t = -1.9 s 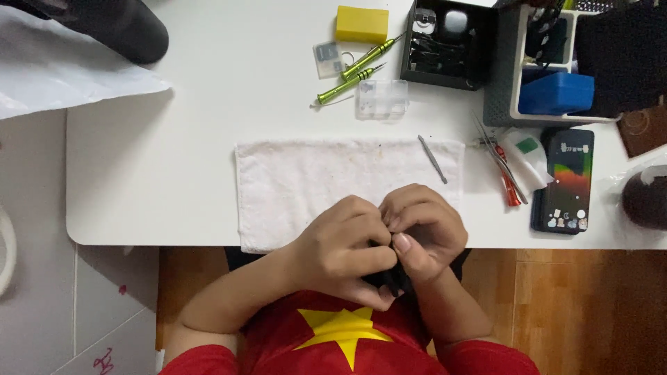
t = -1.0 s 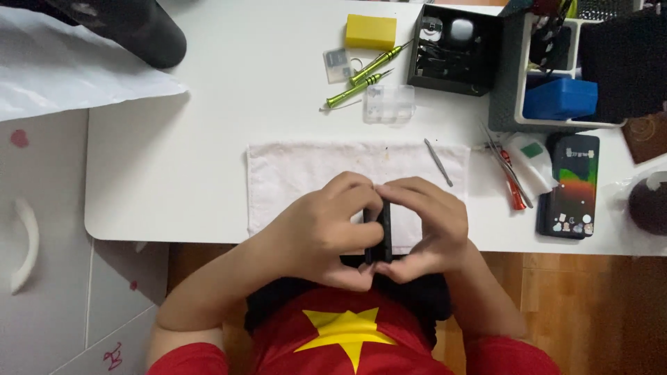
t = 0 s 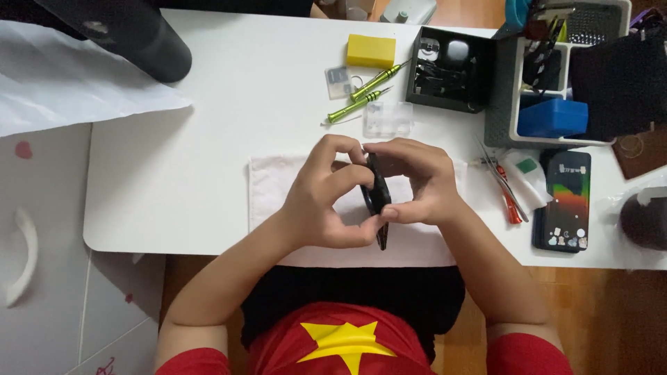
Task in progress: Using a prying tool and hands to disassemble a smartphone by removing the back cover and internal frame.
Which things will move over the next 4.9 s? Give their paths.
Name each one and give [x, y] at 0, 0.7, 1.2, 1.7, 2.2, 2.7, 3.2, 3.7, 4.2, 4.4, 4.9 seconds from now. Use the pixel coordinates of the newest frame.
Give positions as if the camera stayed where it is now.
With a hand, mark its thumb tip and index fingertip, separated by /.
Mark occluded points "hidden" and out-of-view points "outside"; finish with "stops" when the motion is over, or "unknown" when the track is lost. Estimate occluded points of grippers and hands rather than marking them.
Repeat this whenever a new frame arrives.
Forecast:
black phone back cover: [373, 198] [369, 208] [372, 216] [369, 230] [322, 215] [289, 184] [289, 183] [281, 160] [267, 145] [251, 134] [247, 130]
smartphone body with white battery: [381, 198] [374, 207] [377, 215] [385, 197] [386, 178] [385, 180] [385, 178] [390, 180] [392, 179] [392, 180] [395, 172]
small black internal frame piece: hidden hidden hidden hidden [372, 136] [377, 139] [377, 138] [386, 138] [387, 137] [387, 138] [404, 127]
left hand: [383, 219]/[369, 189] [352, 180]/[347, 192] [378, 227]/[355, 209] [370, 255]/[365, 241] [314, 232]/[322, 233] [269, 200]/[287, 200] [311, 227]/[304, 203] [280, 207]/[278, 203] [257, 179]/[237, 164] [234, 168]/[224, 149] [388, 171]/[395, 154]
right hand: [377, 213]/[369, 147] [356, 172]/[345, 139] [348, 163]/[340, 156] [372, 138]/[354, 139] [393, 125]/[352, 127] [354, 165]/[353, 135] [363, 152]/[371, 127] [369, 157]/[383, 139] [369, 152]/[375, 132] [371, 152]/[378, 135] [390, 126]/[396, 116]

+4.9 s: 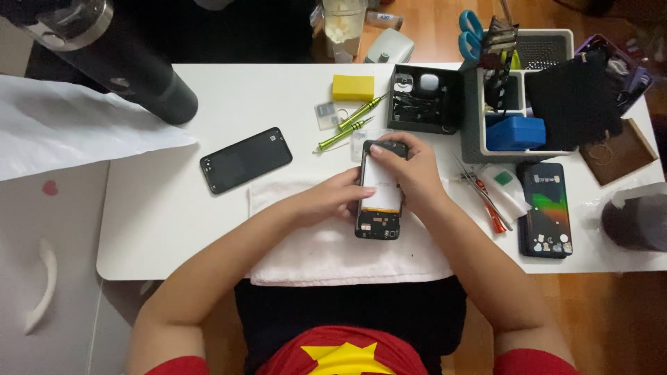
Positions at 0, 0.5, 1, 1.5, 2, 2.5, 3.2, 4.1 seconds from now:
smartphone body with white battery: [381, 190] [374, 186] stops
thin metal prying tool: [420, 193] [420, 193] [421, 195] [418, 188] [406, 148] [398, 162] hidden hidden
left hand: [374, 188]/[381, 174] [370, 193]/[380, 174] [365, 167]/[373, 180] [366, 164]/[369, 183] [361, 161]/[369, 182] [361, 159]/[369, 179] [362, 158]/[367, 182] [373, 170]/[362, 198]
right hand: [373, 148]/[379, 140] [483, 100]/[463, 101] [418, 196]/[419, 190] [421, 190]/[419, 184] [414, 147]/[407, 146] [411, 165]/[401, 161] [391, 157]/[389, 144] [396, 165]/[397, 149]

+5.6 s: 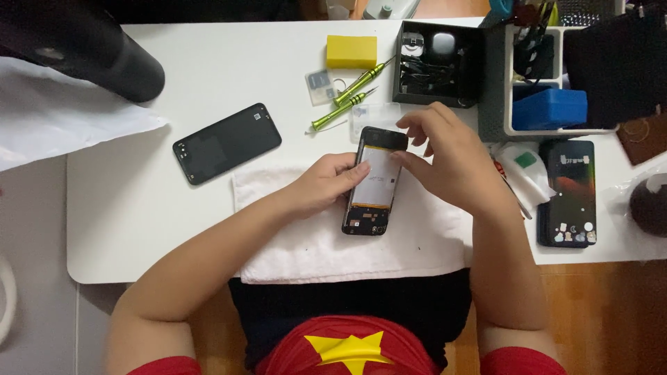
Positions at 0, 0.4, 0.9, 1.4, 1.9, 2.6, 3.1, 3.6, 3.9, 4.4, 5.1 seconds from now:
smartphone body with white battery: [374, 181] [374, 180] [373, 184] [365, 187] [359, 230] [363, 225] [362, 223] [365, 215] [363, 219] [357, 232] [357, 232]
small black internal frame piece: [385, 138] [382, 135] [385, 139] [427, 104] [388, 130] [364, 175] [356, 174] stops
red-handled screwdriver: [504, 179] [504, 179] [504, 179] [504, 179] [504, 179] [504, 179] [504, 179] [517, 194] [516, 195] [490, 198] [546, 229]
metal tweezers: [514, 194] [514, 194] [514, 194] [514, 194] [514, 194] [514, 194] [514, 194] [511, 177] [514, 183] [495, 188] [502, 168]
left hand: [373, 160]/[371, 187] [373, 160]/[376, 186] [373, 163]/[374, 189] [363, 163]/[368, 178] [378, 225]/[381, 203] [377, 210]/[386, 184] [376, 246]/[378, 211] [381, 237]/[378, 194] [392, 236]/[380, 200] [459, 162]/[465, 165] [445, 150]/[451, 170]
right hand: [404, 155]/[404, 129] [408, 143]/[403, 130] [408, 150]/[403, 137] [437, 110]/[431, 107] [414, 133]/[403, 128] [386, 163]/[373, 152] [615, 169]/[597, 158] [510, 188]/[516, 190] [516, 187]/[522, 197] [493, 195]/[505, 192] [572, 219]/[580, 215]

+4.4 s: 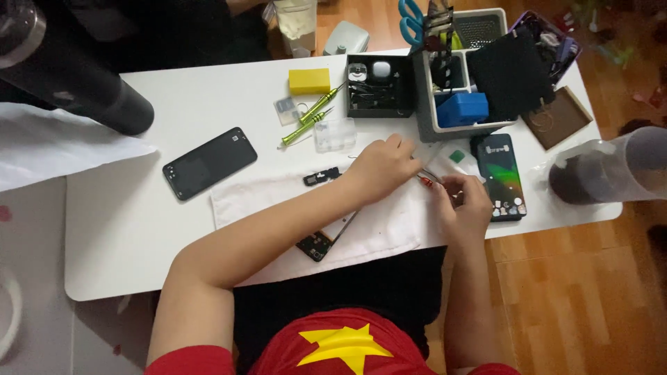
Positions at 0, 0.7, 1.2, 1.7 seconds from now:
red-handled screwdriver: [430, 183] [474, 199] [438, 201] [398, 164]
metal tweezers: [429, 173] [437, 159] [453, 152] [453, 152]
left hand: [406, 160]/[410, 161] [396, 153]/[403, 169] [329, 262]/[321, 211] [286, 212]/[302, 200]
right hand: [436, 183]/[445, 180] [496, 193]/[501, 189] [416, 221]/[431, 199] [391, 167]/[384, 191]

